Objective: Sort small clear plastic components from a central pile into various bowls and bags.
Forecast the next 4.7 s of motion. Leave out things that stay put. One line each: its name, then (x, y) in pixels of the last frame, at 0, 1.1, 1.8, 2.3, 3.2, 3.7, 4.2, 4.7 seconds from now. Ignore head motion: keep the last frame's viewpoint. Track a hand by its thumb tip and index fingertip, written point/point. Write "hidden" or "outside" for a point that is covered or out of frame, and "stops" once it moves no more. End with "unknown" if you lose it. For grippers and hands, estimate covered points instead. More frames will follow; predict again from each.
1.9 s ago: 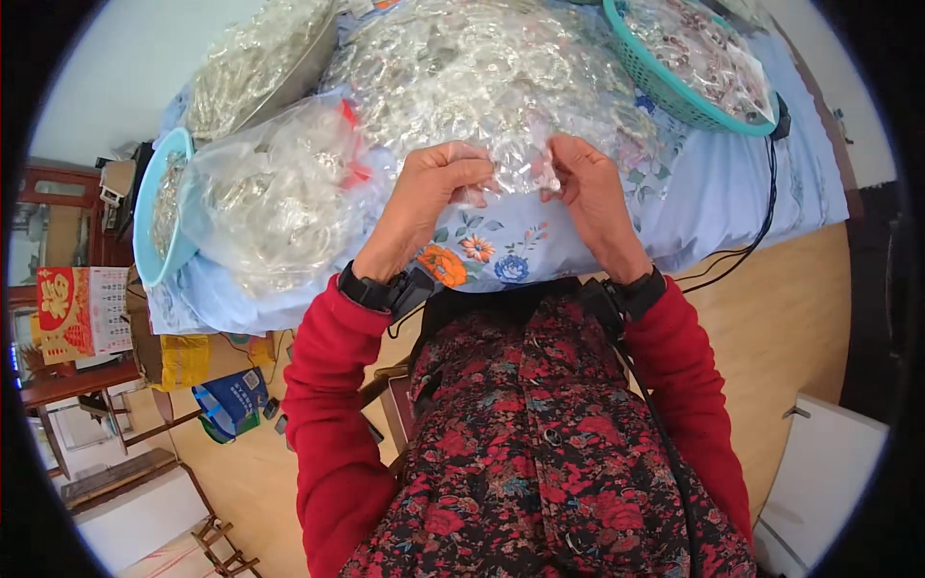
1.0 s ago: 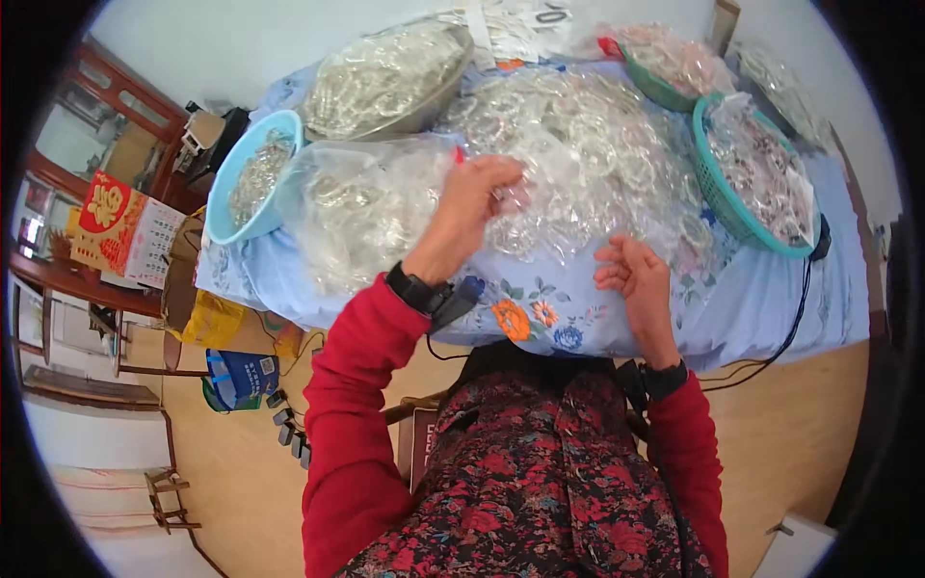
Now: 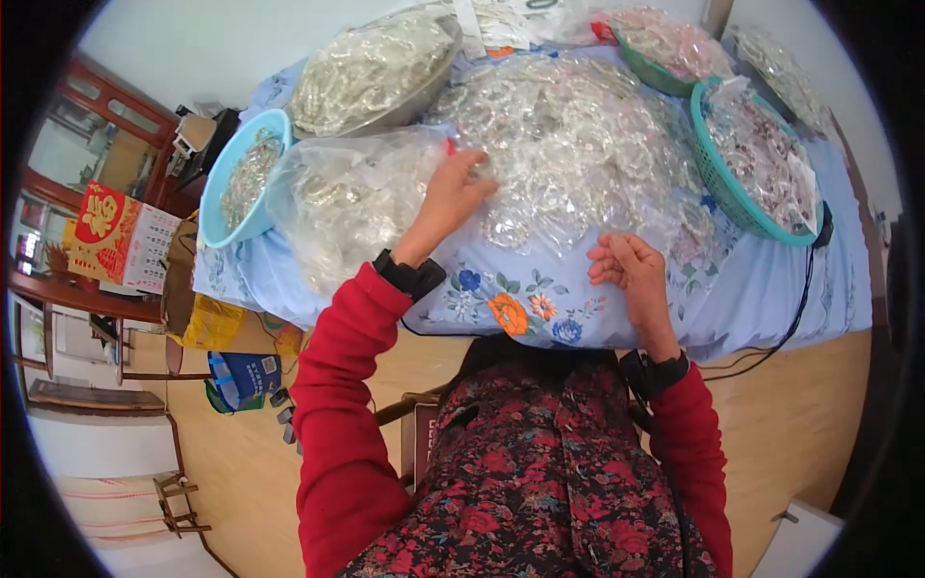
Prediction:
clear bead bracelet in plastic pouch: hidden hidden (482, 164) (558, 190) (593, 228) (669, 185) (652, 146) hidden
left hand: (487, 183)/(483, 162) (477, 180)/(465, 163) (453, 130)/(461, 128) (522, 165)/(535, 161) (568, 226)/(568, 228) (650, 154)/(649, 157) (635, 127)/(634, 132) (585, 93)/(588, 92)

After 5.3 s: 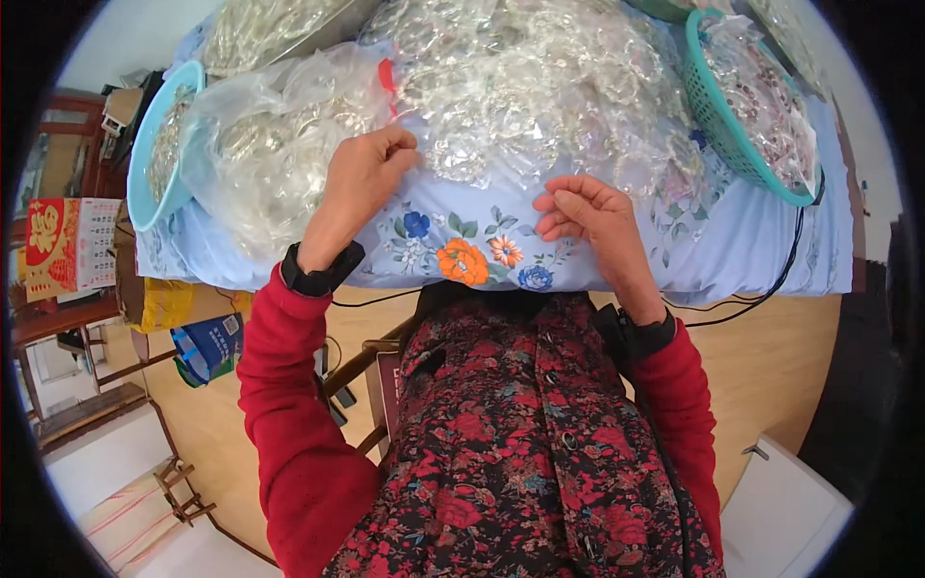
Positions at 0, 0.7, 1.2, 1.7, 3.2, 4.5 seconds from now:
clear bead bracelet in plastic pouch: (460, 156) (459, 149) (448, 141) (489, 134) hidden hidden
clear bead bracelet in plastic pouch: hidden hidden hidden hidden (425, 84) (441, 92)
left hand: (414, 158)/(411, 151) (438, 128)/(428, 131) (416, 102)/(417, 109) (473, 130)/(468, 149) (398, 87)/(399, 77) (396, 68)/(413, 74)
right hand: (564, 192)/(548, 187) (502, 185)/(492, 180) (489, 147)/(476, 145) (511, 127)/(505, 129) (538, 130)/(525, 124) (470, 74)/(467, 79)

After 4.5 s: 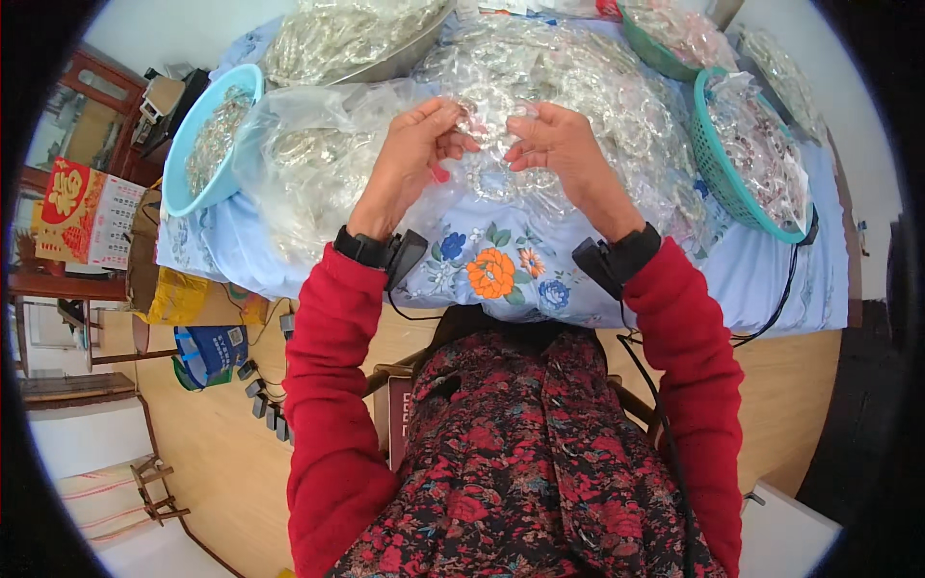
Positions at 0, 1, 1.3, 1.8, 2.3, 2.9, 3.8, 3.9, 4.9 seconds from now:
clear bead bracelet in plastic pouch: (491, 181) (491, 181) (491, 181) (491, 181) (491, 181) (511, 162) (500, 101) (477, 69) hidden
left hand: (452, 106)/(465, 113) (443, 43)/(449, 41) (459, 123)/(461, 119) (482, 184)/(477, 143) (482, 197)/(478, 158) (492, 150)/(482, 146) (466, 111)/(473, 111) (444, 83)/(452, 84) (533, 185)/(532, 150)
right hand: (516, 120)/(510, 124) (571, 139)/(560, 140) (564, 147)/(554, 145) (537, 187)/(529, 178) (553, 169)/(542, 148) (542, 156)/(537, 156) (566, 158)/(554, 162) (566, 167)/(556, 169) (574, 235)/(575, 210)

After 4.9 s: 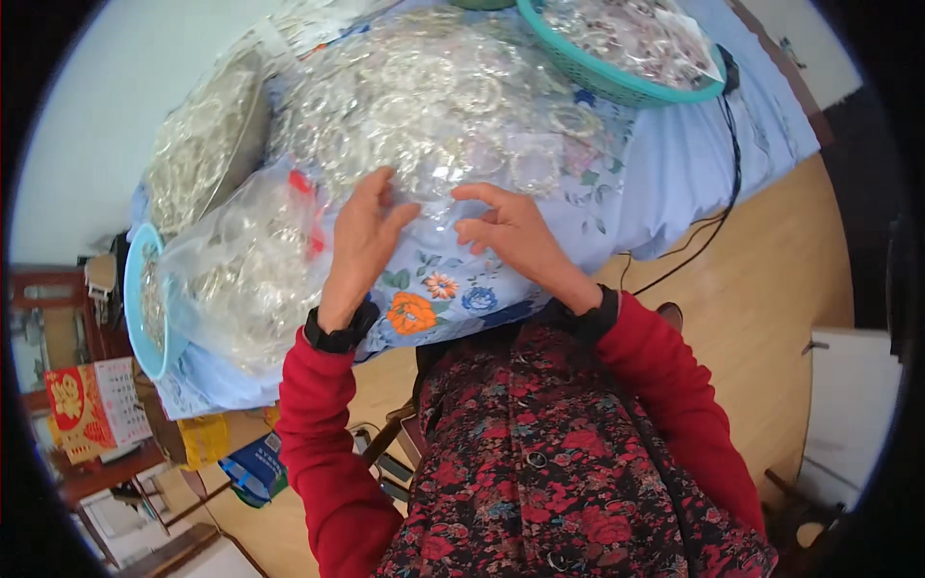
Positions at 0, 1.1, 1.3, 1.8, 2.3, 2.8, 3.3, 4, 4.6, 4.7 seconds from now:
clear bead bracelet in plastic pouch: hidden hidden hidden (382, 189) (445, 189) (202, 118) hidden hidden hidden hidden
left hand: (402, 203)/(385, 170) (381, 170)/(355, 145) (379, 167)/(354, 143) (352, 182)/(338, 156) (410, 206)/(415, 194) (174, 127)/(181, 121) (273, 154)/(274, 145) (297, 138)/(278, 130) (319, 138)/(303, 123) (317, 136)/(295, 118)
right hand: (463, 227)/(455, 201) (471, 225)/(460, 213) (470, 224)/(458, 214) (466, 217)/(457, 212) (469, 204)/(466, 206) (474, 214)/(465, 211) (472, 216)/(464, 211) stops

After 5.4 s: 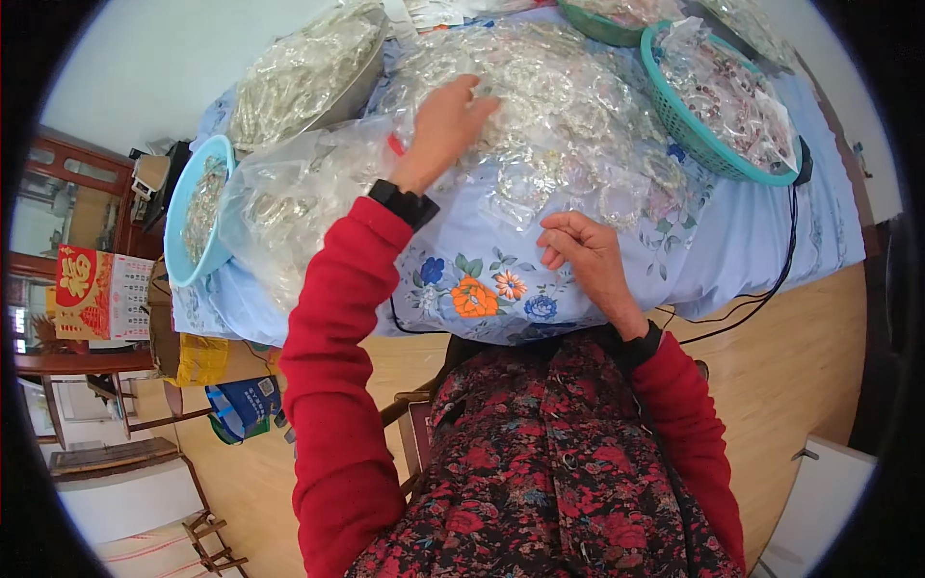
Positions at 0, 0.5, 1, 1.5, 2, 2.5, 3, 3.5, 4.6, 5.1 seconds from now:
clear bead bracelet in plastic pouch: hidden (497, 131) (497, 140) (491, 127) (497, 126) (349, 41) hidden hidden hidden hidden
left hand: (487, 110)/(471, 80) (470, 126)/(468, 112) (460, 126)/(462, 112) (463, 104)/(469, 90) (461, 111)/(465, 117) (362, 59)/(368, 68) (436, 130)/(442, 128) (469, 131)/(465, 116) (472, 174)/(461, 137) (455, 168)/(452, 163)
right hand: (553, 235)/(543, 227) (548, 244)/(541, 236) (545, 168)/(547, 149) (510, 155)/(515, 143) (514, 130)/(518, 137) (545, 142)/(536, 143) (548, 206)/(536, 204) (521, 255)/(510, 236) (535, 236)/(528, 196) (524, 233)/(519, 192)

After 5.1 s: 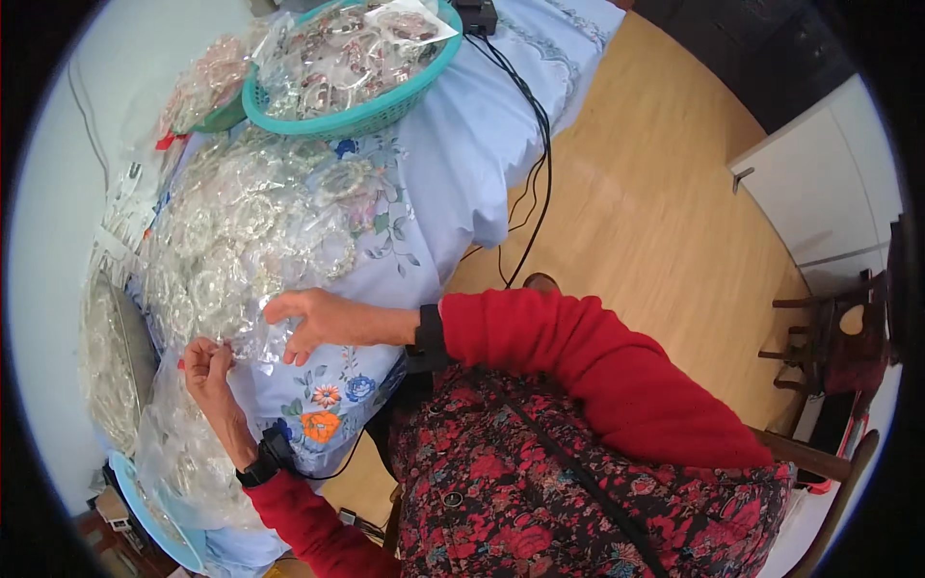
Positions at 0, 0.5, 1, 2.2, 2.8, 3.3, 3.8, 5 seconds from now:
clear bead bracelet in plastic pouch: (254, 335) (242, 318) (164, 254) hidden hidden hidden hidden hidden
clear bead bracelet in plastic pouch: hidden hidden hidden hidden (200, 223) (177, 301) (180, 306) hidden
left hand: (221, 347)/(217, 345) (210, 316)/(206, 296) (203, 310)/(205, 301) (216, 303)/(220, 292) (212, 306)/(216, 294) (191, 314)/(199, 309) (178, 319)/(190, 318) (171, 352)/(181, 347)
right hand: (292, 347)/(268, 316) (259, 306)/(262, 308) (176, 242)/(187, 248) (214, 172)/(208, 158) (208, 216)/(202, 195) (160, 292)/(164, 279) (173, 291)/(180, 286) (233, 289)/(204, 277)

